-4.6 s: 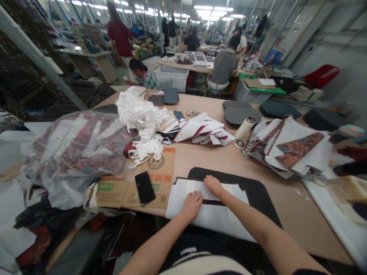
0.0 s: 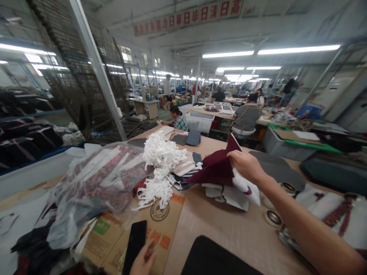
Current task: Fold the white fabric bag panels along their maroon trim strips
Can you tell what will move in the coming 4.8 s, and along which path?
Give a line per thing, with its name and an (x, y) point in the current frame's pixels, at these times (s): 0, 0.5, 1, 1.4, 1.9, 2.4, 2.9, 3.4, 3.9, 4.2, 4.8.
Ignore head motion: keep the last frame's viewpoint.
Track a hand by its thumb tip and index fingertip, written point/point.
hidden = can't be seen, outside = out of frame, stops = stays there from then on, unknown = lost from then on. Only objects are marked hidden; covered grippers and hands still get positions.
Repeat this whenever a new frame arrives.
white fabric panel with maroon trim: (221, 168) (219, 262) outside outside outside outside outside outside outside stops

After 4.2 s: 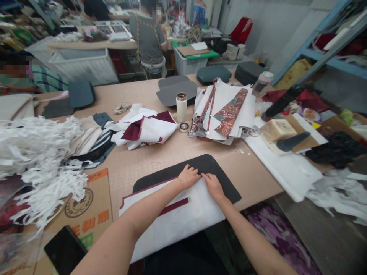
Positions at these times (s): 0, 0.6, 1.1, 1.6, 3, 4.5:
left hand: (197, 178)/(201, 177) (194, 176)/(196, 174) (187, 174)/(189, 174) (188, 175)/(189, 174) (181, 181)/(182, 179) (155, 190)/(158, 188)
right hand: (207, 180)/(202, 175) (206, 183)/(201, 178) (197, 171)/(194, 171) (196, 173)/(193, 173) (192, 179)/(186, 176) (164, 187)/(162, 187)

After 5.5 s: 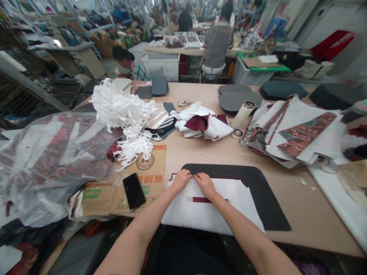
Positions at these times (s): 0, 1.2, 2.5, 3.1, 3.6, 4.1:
left hand: (191, 178)/(192, 177) (179, 179)/(181, 179) (171, 183)/(173, 180) (170, 185)/(172, 180) (169, 178)/(172, 178) (173, 179)/(175, 179)
right hand: (197, 179)/(193, 177) (187, 180)/(184, 179) (178, 180)/(174, 177) (177, 180)/(173, 177) (179, 175)/(177, 175) (176, 179)/(176, 179)

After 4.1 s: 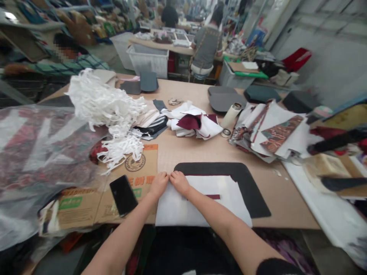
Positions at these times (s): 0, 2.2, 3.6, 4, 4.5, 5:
white fabric panel with maroon trim: (197, 122) (197, 122) (228, 69) (235, 159) (265, 157) (178, 207)

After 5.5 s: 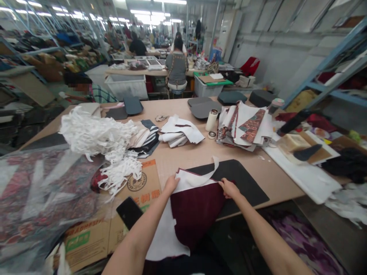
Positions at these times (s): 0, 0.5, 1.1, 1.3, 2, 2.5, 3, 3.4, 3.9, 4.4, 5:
white fabric panel with maroon trim: (186, 210) (188, 198) (203, 195) (205, 192) (207, 186) stops
right hand: (220, 181)/(220, 181) (231, 175)/(230, 175) (228, 173)/(227, 169) (227, 170)/(225, 169) (226, 171)/(223, 170) (226, 171)/(223, 168) (230, 174)/(227, 172) (230, 174)/(227, 172) (230, 175)/(226, 171) (227, 170)/(224, 170) (221, 167)/(219, 167)

